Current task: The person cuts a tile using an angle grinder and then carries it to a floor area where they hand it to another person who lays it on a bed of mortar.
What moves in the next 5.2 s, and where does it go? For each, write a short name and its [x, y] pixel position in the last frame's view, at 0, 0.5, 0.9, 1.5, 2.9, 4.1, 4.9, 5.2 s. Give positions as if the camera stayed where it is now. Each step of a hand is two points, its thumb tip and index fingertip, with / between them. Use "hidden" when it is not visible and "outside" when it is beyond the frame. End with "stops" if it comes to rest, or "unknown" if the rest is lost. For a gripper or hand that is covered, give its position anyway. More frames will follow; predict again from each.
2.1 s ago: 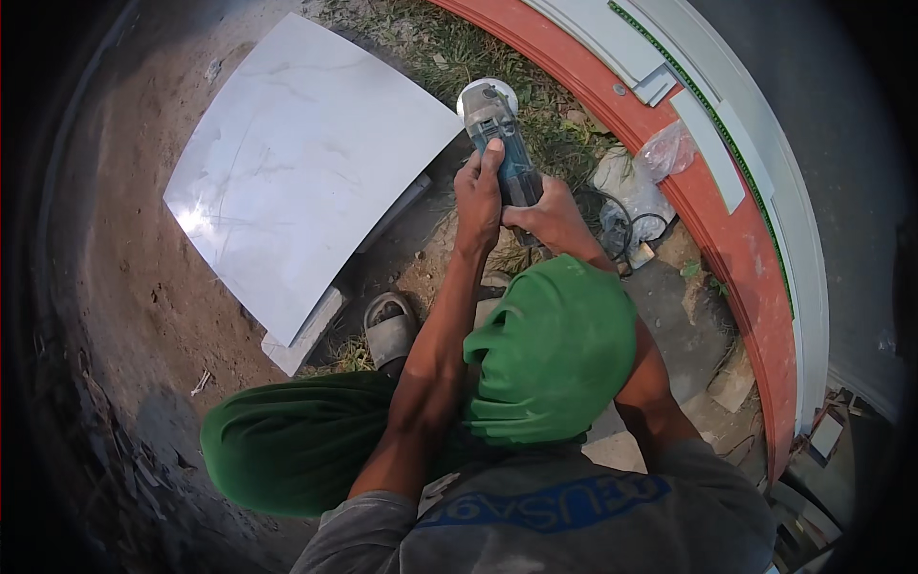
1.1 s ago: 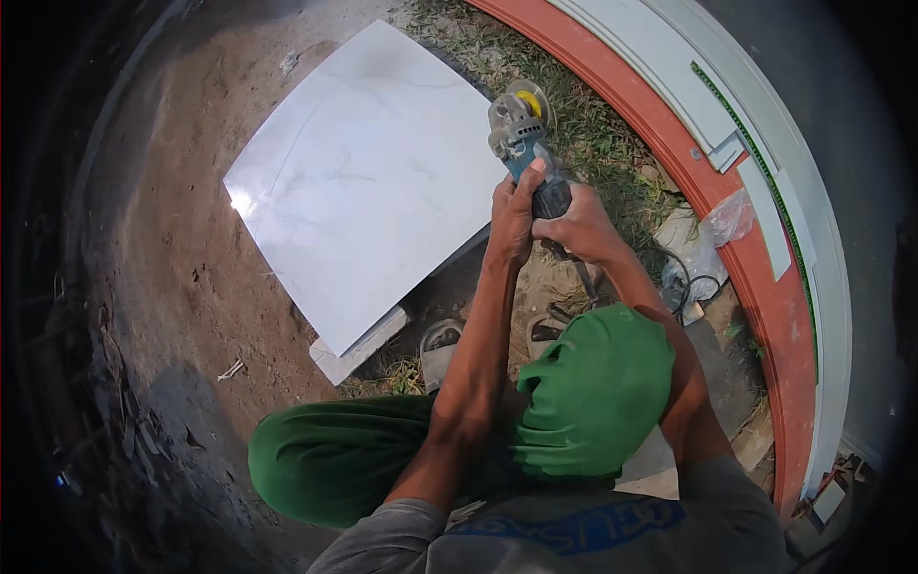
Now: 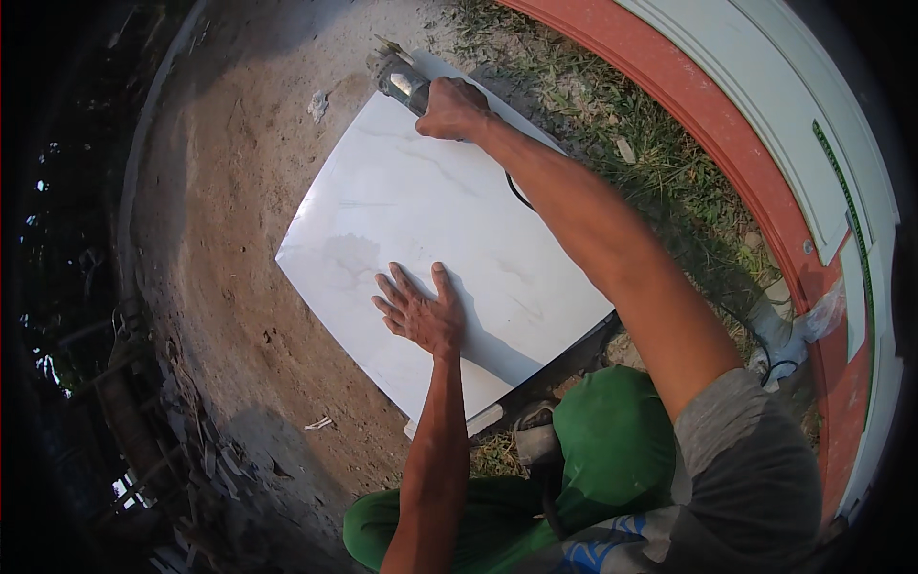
teal corded angle grinder: [412, 88] [414, 86] [411, 88] [410, 89] [408, 88] [423, 97] [438, 106] [439, 107]
right hand: [432, 126]/[441, 115] [434, 123]/[442, 109] [433, 125]/[441, 112] [431, 126]/[441, 112] [428, 123]/[440, 106] [451, 137]/[459, 121] [468, 149]/[476, 137] [468, 151]/[475, 136]

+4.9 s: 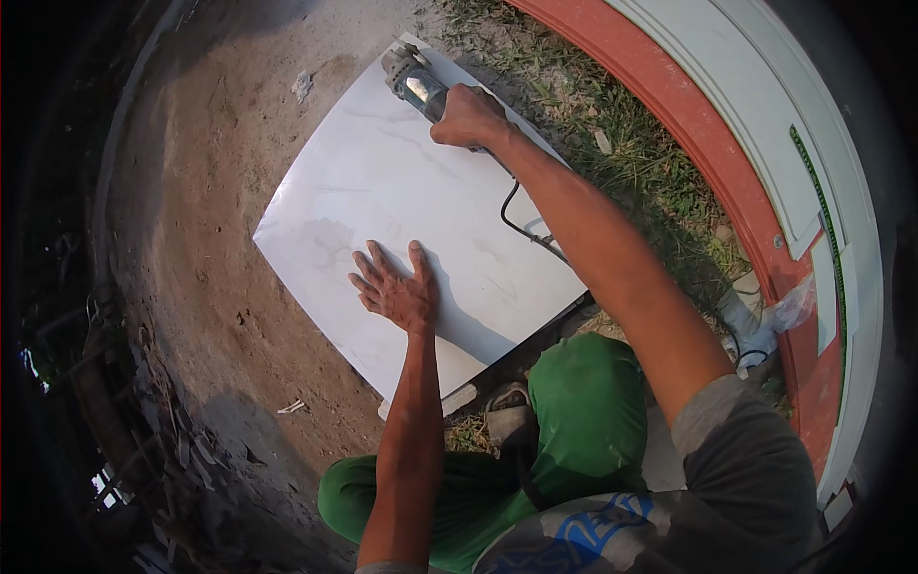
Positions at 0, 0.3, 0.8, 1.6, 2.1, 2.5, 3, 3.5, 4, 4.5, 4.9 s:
teal corded angle grinder: [423, 89] [424, 91] [422, 89] [413, 85] [426, 95] [435, 101] [442, 109] [448, 116] [458, 125] [468, 132] [477, 141]
right hand: [450, 132]/[458, 121] [450, 134]/[457, 120] [448, 133]/[456, 119] [434, 125]/[444, 114] [453, 140]/[460, 127] [462, 147]/[469, 135] [472, 152]/[481, 147] [481, 159]/[489, 154] [490, 170]/[498, 163] [500, 181]/[508, 172] [509, 188]/[516, 180]

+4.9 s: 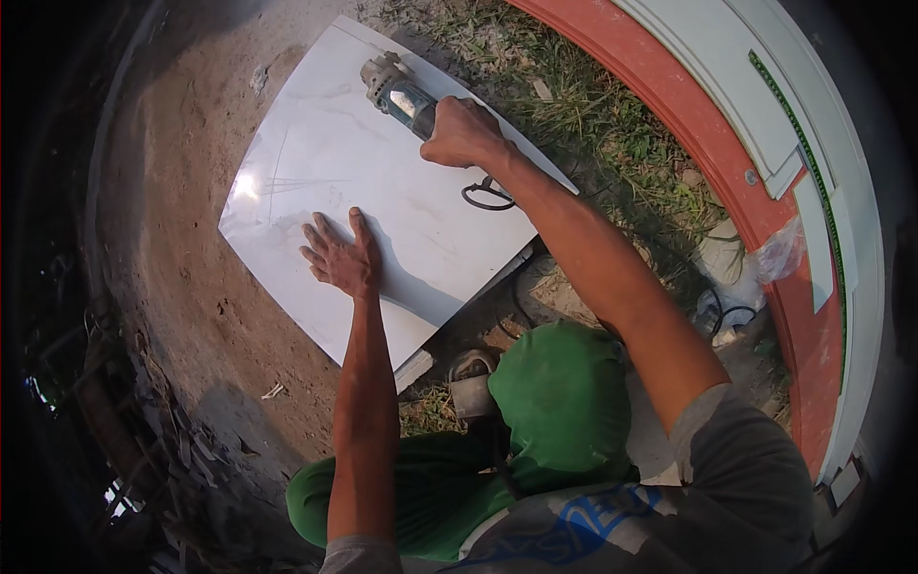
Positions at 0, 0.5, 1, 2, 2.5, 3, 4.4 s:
teal corded angle grinder: [407, 103] [401, 97] [404, 102] [425, 116] [433, 121] [442, 130] [461, 145]
right hand: [442, 145]/[452, 137] [435, 143]/[441, 133] [440, 143]/[448, 140] [460, 162]/[468, 151] [470, 169]/[476, 159] [478, 177]/[484, 166] [495, 194]/[500, 180]

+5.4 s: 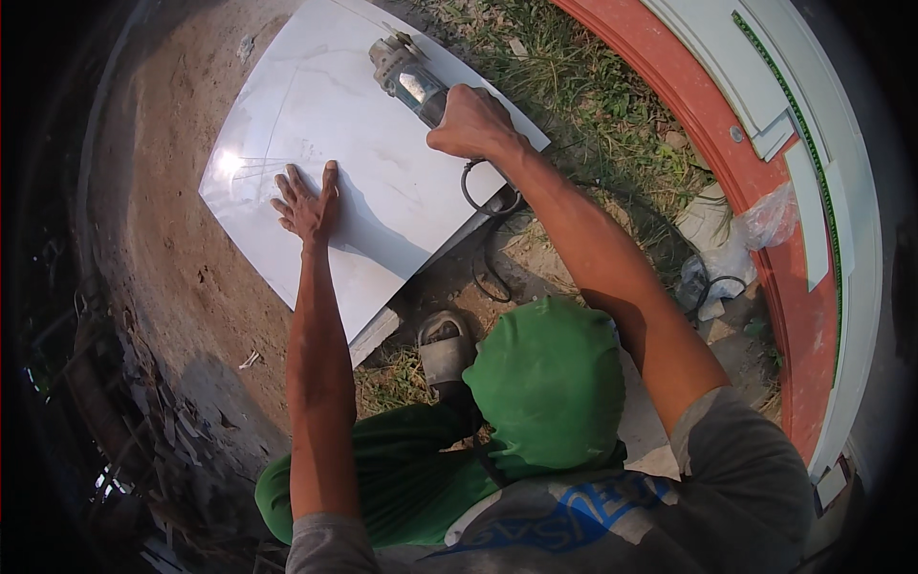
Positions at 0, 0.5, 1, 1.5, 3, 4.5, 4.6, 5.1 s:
teal corded angle grinder: [417, 88] [427, 97] [429, 98] [431, 100] [442, 108] [457, 118] [458, 123] [466, 130]
right hand: [450, 136]/[459, 127] [460, 144]/[469, 138] [461, 146]/[471, 135] [464, 150]/[474, 138] [478, 158]/[487, 148] [495, 168]/[504, 154] [495, 172]/[503, 157] [502, 180]/[514, 160]

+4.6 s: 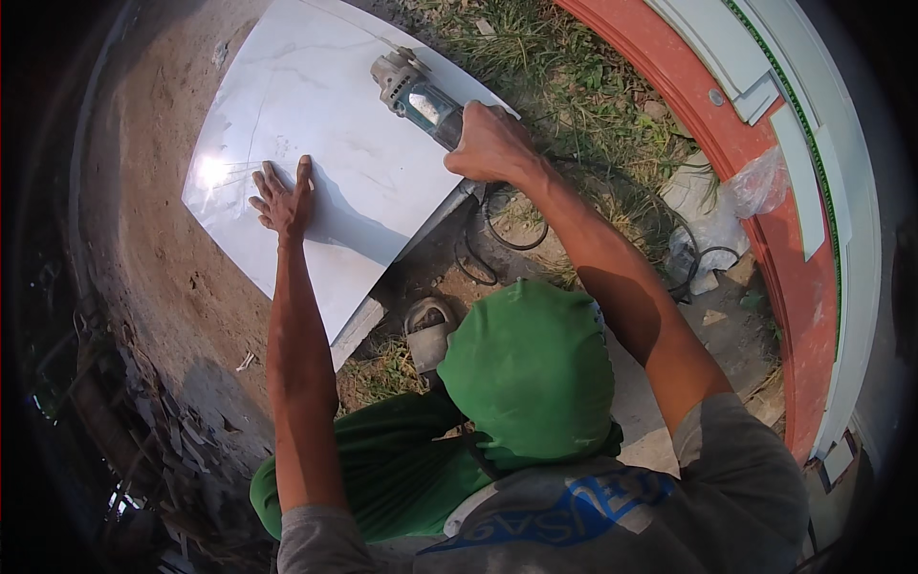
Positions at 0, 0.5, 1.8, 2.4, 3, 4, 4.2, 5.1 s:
teal corded angle grinder: [427, 106] [436, 112] [460, 132] [474, 144] [484, 153] [507, 174] [511, 176] [445, 110]
right hand: [468, 152]/[476, 136] [476, 159]/[488, 139] [498, 183]/[512, 160] [513, 194]/[523, 175] [522, 202]/[532, 181] [545, 228]/[554, 196] [551, 235]/[559, 199] [485, 160]/[499, 134]

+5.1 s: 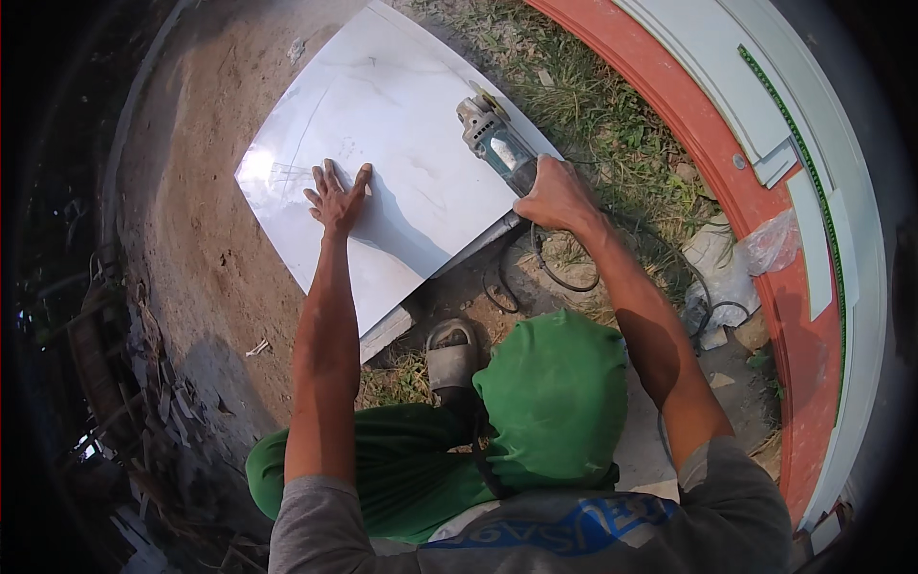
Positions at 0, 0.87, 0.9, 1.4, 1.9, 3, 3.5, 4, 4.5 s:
teal corded angle grinder: [501, 148] [517, 180] [525, 183] [622, 186] [556, 199] [548, 209] [550, 212] [561, 230] [529, 199]
left hand: [370, 169]/[326, 162] [367, 172]/[338, 167] [372, 174]/[349, 171] [562, 254]/[557, 230] [568, 223]/[586, 220] [578, 226]/[581, 230] [580, 229]/[584, 235] [596, 247]/[598, 254] [563, 218]/[568, 221]
right hand: [529, 199]/[545, 178] [550, 231]/[562, 212] [553, 233]/[566, 213] [629, 256]/[651, 225] [579, 260]/[594, 233] [570, 259]/[579, 237] [573, 260]/[583, 239] [586, 279]/[596, 261] [561, 257]/[573, 232]

